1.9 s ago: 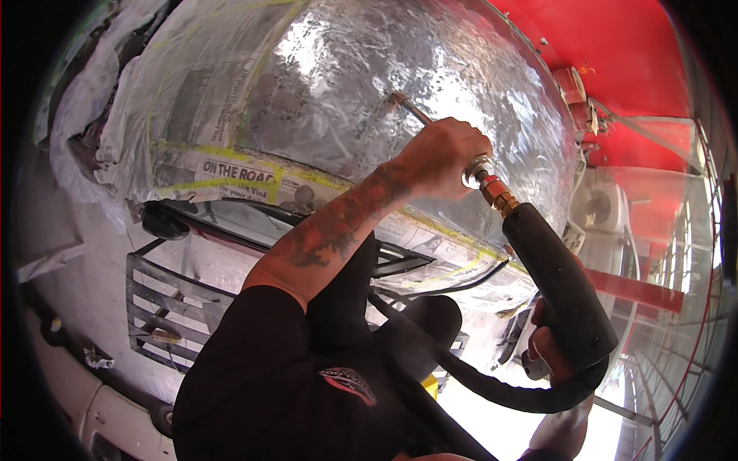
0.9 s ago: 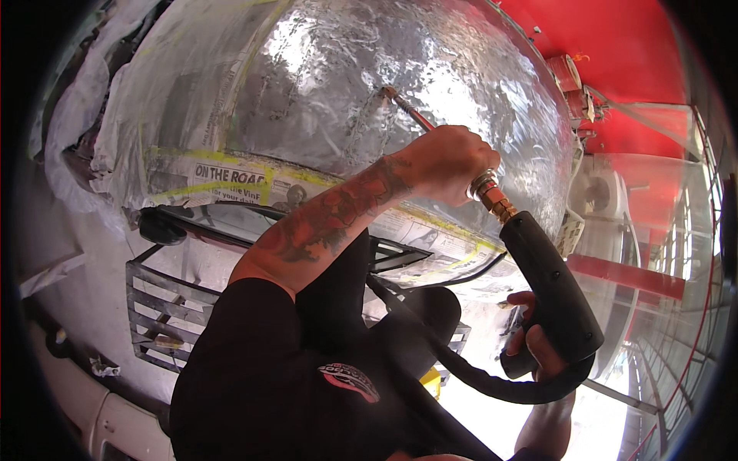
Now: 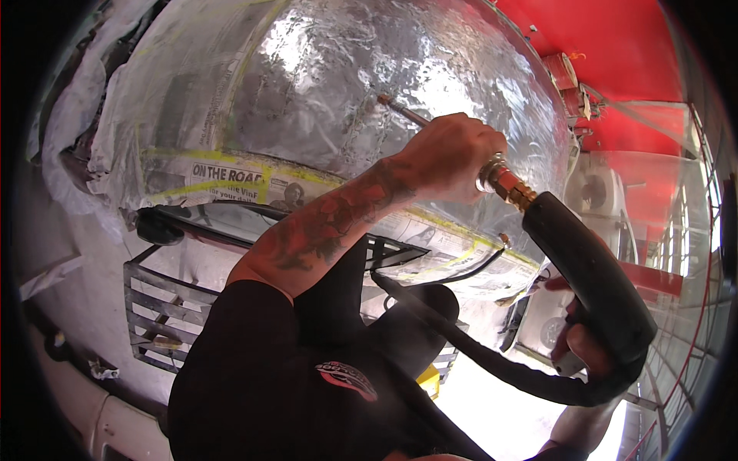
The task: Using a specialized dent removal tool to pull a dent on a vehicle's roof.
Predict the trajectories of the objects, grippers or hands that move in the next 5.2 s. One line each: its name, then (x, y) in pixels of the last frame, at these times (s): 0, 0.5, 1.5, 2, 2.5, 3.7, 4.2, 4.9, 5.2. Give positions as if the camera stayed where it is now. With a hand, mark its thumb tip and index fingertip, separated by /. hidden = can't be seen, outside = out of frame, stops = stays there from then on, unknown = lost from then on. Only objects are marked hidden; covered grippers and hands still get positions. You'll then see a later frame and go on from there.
slide-hammer dent puller gun with black handle and cable: (522, 197) (503, 191) (521, 187) (508, 239) (512, 159) (509, 199) (466, 225) (429, 187) (435, 165)
left hand: (473, 172)/(483, 151) (452, 155)/(458, 134) (475, 161)/(484, 137) (470, 205)/(482, 195) (454, 136)/(458, 114) (467, 171)/(479, 155) (466, 199)/(475, 200) (405, 173)/(433, 150) (290, 272)/(268, 232)
right hand: (573, 325)/(575, 260) (548, 321)/(570, 237) (580, 315)/(584, 240) (542, 340)/(529, 312) (574, 280)/(589, 223) (548, 314)/(552, 265) (443, 304)/(463, 282) (416, 250)/(427, 227) (420, 231)/(432, 206)

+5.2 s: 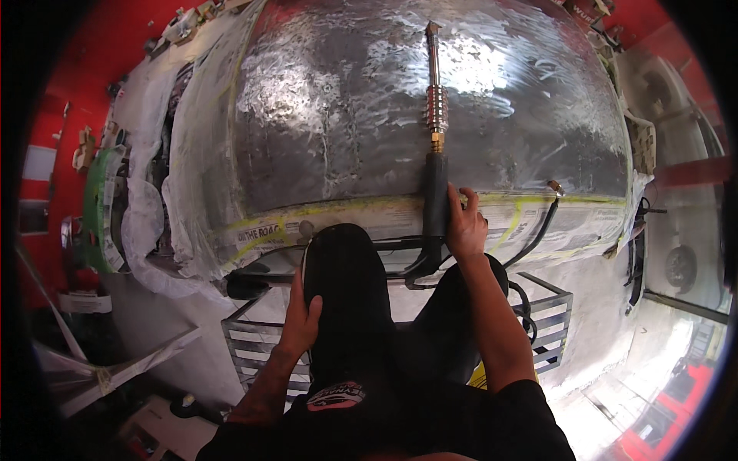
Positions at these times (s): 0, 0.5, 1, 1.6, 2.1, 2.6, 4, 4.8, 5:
slide-hammer dent puller gun with black handle and cable: (437, 143) (429, 145) (426, 150) (426, 147) (427, 147) (429, 148) (446, 148) (453, 170) (454, 167)
left hand: (322, 296)/(300, 267) (343, 211)/(319, 180) (360, 105)/(333, 83) (359, 138)/(333, 111) (359, 138)/(335, 111) (366, 143)/(344, 112) (305, 162)/(278, 143) (312, 49)/(295, 39) (311, 55)/(294, 42)
right hand: (454, 215)/(452, 185) (446, 215)/(442, 183) (443, 217)/(439, 188) (442, 217)/(439, 186) (444, 216)/(441, 186) (446, 220)/(442, 187) (455, 222)/(456, 188) (458, 236)/(458, 206) (458, 235)/(459, 204)

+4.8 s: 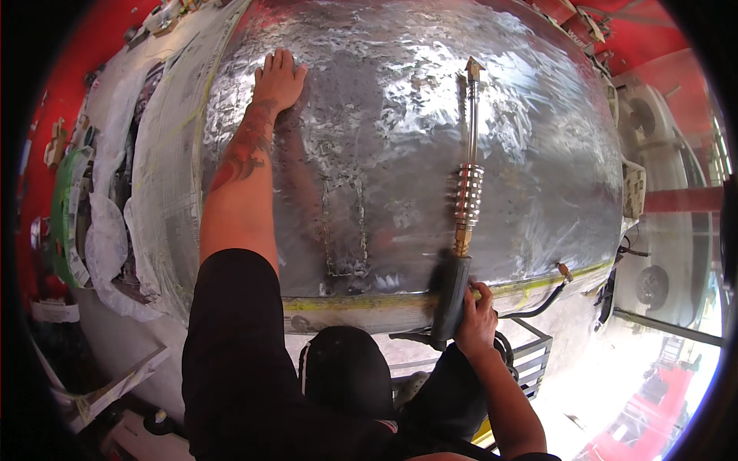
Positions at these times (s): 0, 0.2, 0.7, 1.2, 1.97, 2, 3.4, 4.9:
slide-hammer dent puller gun with black handle and cable: (462, 241) (465, 239) (460, 230) (456, 225) (445, 227) (445, 228) (445, 224) (482, 372)
left hand: (306, 67)/(285, 50) (304, 75)/(284, 55) (297, 131)/(274, 105) (298, 174)/(271, 145) (385, 210)/(371, 164) (388, 198)/(373, 152) unknown
right hand: (461, 313)/(466, 285) (461, 311)/(467, 284) (461, 304)/(464, 278) (461, 300)/(461, 275) (454, 303)/(455, 278) (454, 303)/(454, 278) (452, 295)/(451, 272) outside/(512, 441)

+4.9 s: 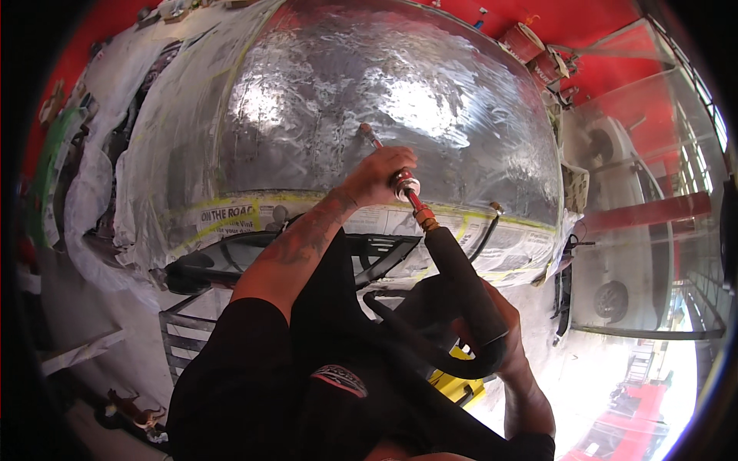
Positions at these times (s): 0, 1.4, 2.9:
slide-hammer dent puller gun with black handle and cable: (427, 220) (468, 145) (462, 153)
left hand: (405, 185)/(413, 169) (442, 153)/(443, 140) (432, 159)/(434, 139)
right hand: (452, 328)/(469, 276) (537, 223)/(529, 165) (525, 231)/(526, 178)

